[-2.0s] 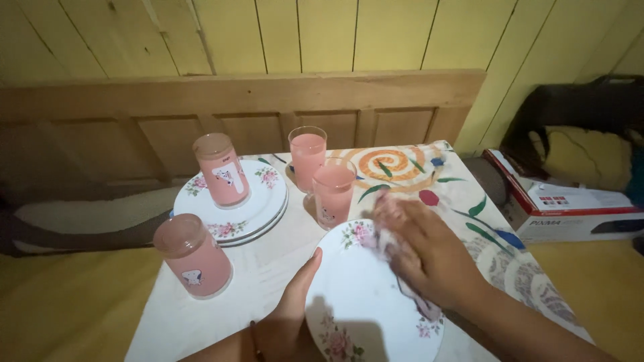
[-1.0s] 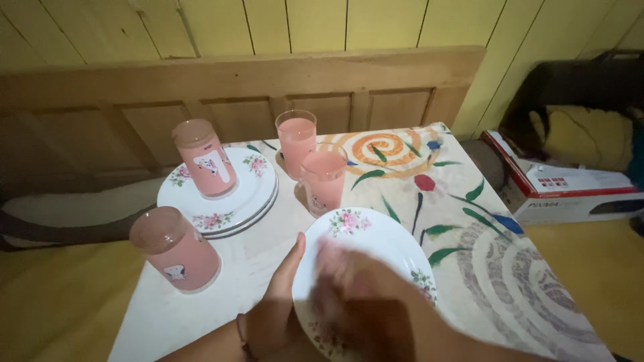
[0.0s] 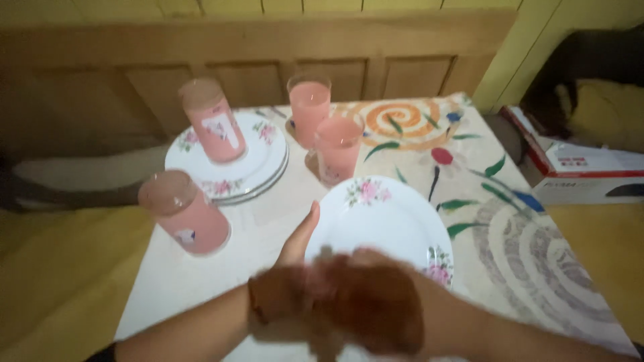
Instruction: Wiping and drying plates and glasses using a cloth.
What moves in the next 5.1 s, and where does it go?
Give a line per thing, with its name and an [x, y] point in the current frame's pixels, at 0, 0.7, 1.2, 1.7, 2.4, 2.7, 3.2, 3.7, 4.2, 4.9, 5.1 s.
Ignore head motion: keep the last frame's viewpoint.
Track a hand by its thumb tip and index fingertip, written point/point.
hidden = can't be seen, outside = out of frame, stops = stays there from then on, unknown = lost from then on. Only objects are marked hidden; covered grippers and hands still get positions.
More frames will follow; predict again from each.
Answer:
white plate with pink roses: [379, 255] [377, 244] [375, 253] [376, 250] [375, 248] [376, 252] [373, 249] [377, 249] [378, 258] [380, 283] [379, 283]
pale pink cloth: [324, 282] [319, 284] [368, 214] [361, 225] [353, 232] [381, 209] [365, 220] [313, 301] [386, 206] [392, 208] [329, 270]
left hand: [312, 209]/[355, 229] [312, 198]/[370, 223] [314, 201]/[364, 208] [318, 205]/[366, 215] [314, 201]/[363, 215] [317, 202]/[371, 213] [312, 201]/[363, 216] [316, 201]/[369, 224] [317, 204]/[367, 216] [317, 206]/[364, 224] [315, 206]/[375, 240]
right hand: [343, 306]/[333, 280] [349, 323]/[325, 294] [375, 261]/[363, 208] [376, 282]/[351, 237] [377, 284]/[351, 228] [373, 252]/[371, 210] [374, 260]/[350, 220] [350, 320]/[319, 288] [394, 242]/[382, 197] [391, 236]/[383, 186] [349, 316]/[332, 266]

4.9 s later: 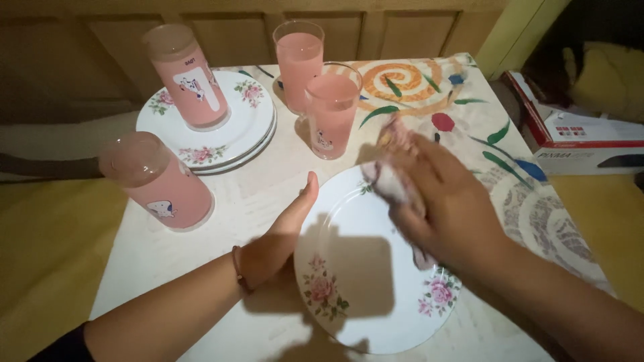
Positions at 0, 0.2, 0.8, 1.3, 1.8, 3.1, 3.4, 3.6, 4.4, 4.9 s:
white plate with pink roses: [378, 257] [377, 258] [375, 236] [378, 227] [375, 229] [374, 227] [377, 224] [374, 224] [371, 223] [376, 229]
pale pink cloth: [394, 177] [325, 245] [408, 167] [334, 220] [328, 249] [402, 170] [332, 264] [319, 247] [323, 237] [400, 229]
left hand: [311, 175]/[362, 196] [308, 175]/[373, 212] [305, 168]/[366, 186] [306, 165]/[379, 194] [306, 166]/[370, 193] [303, 164]/[365, 179] [304, 166]/[363, 186] [302, 164]/[366, 186] [298, 163]/[369, 196] [303, 168]/[363, 184]
right hand: [393, 208]/[386, 153] [346, 294]/[328, 240] [413, 192]/[407, 147] [360, 252]/[339, 236] [353, 293]/[326, 275] [412, 205]/[402, 152] [352, 269]/[326, 237] [347, 295]/[321, 258] [356, 278]/[324, 242] [398, 262]/[404, 205]

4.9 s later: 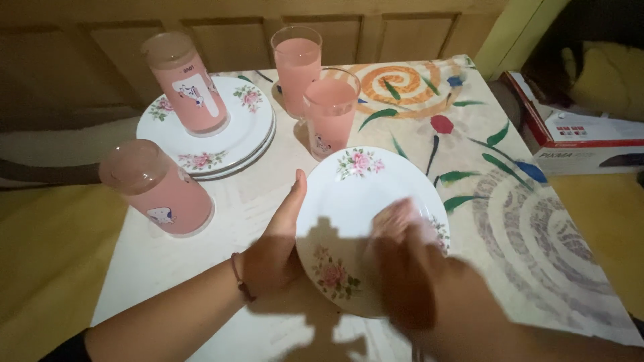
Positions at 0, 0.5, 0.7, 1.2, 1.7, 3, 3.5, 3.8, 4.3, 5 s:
pale pink cloth: [397, 229] [380, 172] [408, 195] [337, 212] [381, 247] [398, 220] [368, 193] [362, 247] [412, 218] [399, 192]
right hand: [396, 262]/[401, 206] [392, 219]/[378, 169] [407, 224]/[413, 171] [362, 262]/[335, 224] [372, 273]/[360, 222] [398, 261]/[388, 221] [381, 246]/[356, 199] [379, 290]/[350, 242] [406, 253]/[404, 207] [401, 226]/[398, 171]

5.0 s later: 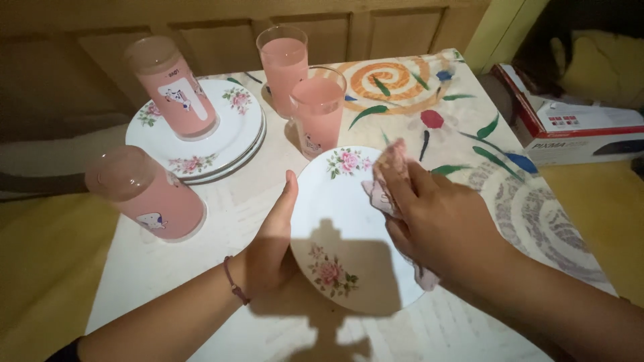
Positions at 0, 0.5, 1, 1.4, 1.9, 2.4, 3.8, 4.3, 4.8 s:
pale pink cloth: [390, 187] [325, 228] [343, 203] [331, 213] [322, 252] [373, 167] [316, 231] [334, 205] [350, 175]
left hand: [290, 170]/[355, 181] [294, 169]/[358, 191] [296, 169]/[357, 183] [295, 171]/[352, 190] [293, 172]/[344, 190] [296, 171]/[351, 181] [295, 173]/[356, 196] [298, 181]/[349, 200] [295, 175]/[350, 192]
right hand: [394, 222]/[389, 167] [340, 273]/[322, 246] [352, 230]/[342, 208] [354, 255]/[338, 218] [327, 300]/[301, 283] [386, 205]/[360, 158] [354, 288]/[319, 254] [349, 264]/[332, 222] [353, 226]/[334, 200]

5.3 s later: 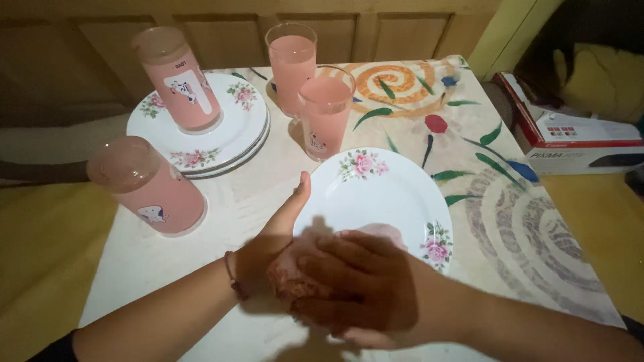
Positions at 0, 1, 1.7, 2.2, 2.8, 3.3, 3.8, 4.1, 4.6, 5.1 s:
pale pink cloth: [307, 269] [309, 273] [365, 257] [404, 187] [368, 197] [356, 248] [422, 235] [352, 271] [397, 209] [363, 184]
left hand: [303, 173]/[368, 217] [300, 172]/[351, 188] [303, 176]/[354, 192] [303, 171]/[361, 185] [298, 169]/[362, 183] [302, 172]/[359, 189] [303, 174]/[356, 186] [302, 172]/[357, 191] [306, 173]/[357, 187] [301, 168]/[369, 189]
right hand: [336, 314]/[302, 280] [341, 320]/[317, 287] [371, 290]/[360, 234] [395, 209]/[404, 174] [370, 237]/[366, 193] [369, 310]/[350, 245] [393, 246]/[406, 218] [366, 306]/[349, 271] [389, 227]/[398, 186] [378, 223]/[354, 182]

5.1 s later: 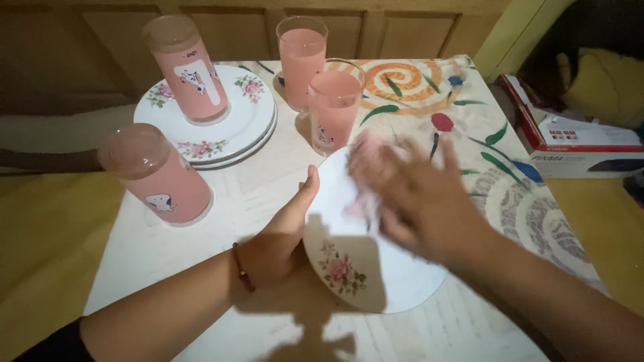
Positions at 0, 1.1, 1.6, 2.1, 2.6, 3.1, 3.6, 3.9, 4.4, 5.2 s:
white plate with pink roses: [379, 227] [380, 232] [380, 228] [417, 240] [390, 218] [384, 219] [381, 227] [378, 228] [374, 227] [378, 237]
pale pink cloth: [370, 183] [382, 174] [345, 241] [523, 255] [479, 184] [373, 239] [398, 217] [381, 206] [372, 188] [372, 185]
left hand: [311, 165]/[377, 188] [311, 170]/[362, 182] [310, 165]/[366, 185] [305, 173]/[336, 187] [322, 190]/[343, 171] [310, 182]/[342, 182] [308, 177]/[338, 183] [307, 176]/[340, 177] [307, 176]/[338, 176] [308, 181]/[334, 193]
right hand: [384, 222]/[362, 180] [384, 208]/[383, 156] [365, 321]/[330, 267] [487, 305]/[501, 263] [463, 185]/[462, 147] [396, 313]/[362, 287] [397, 275]/[381, 223] [373, 265]/[345, 215] [369, 229]/[354, 183] [354, 222]/[345, 160]

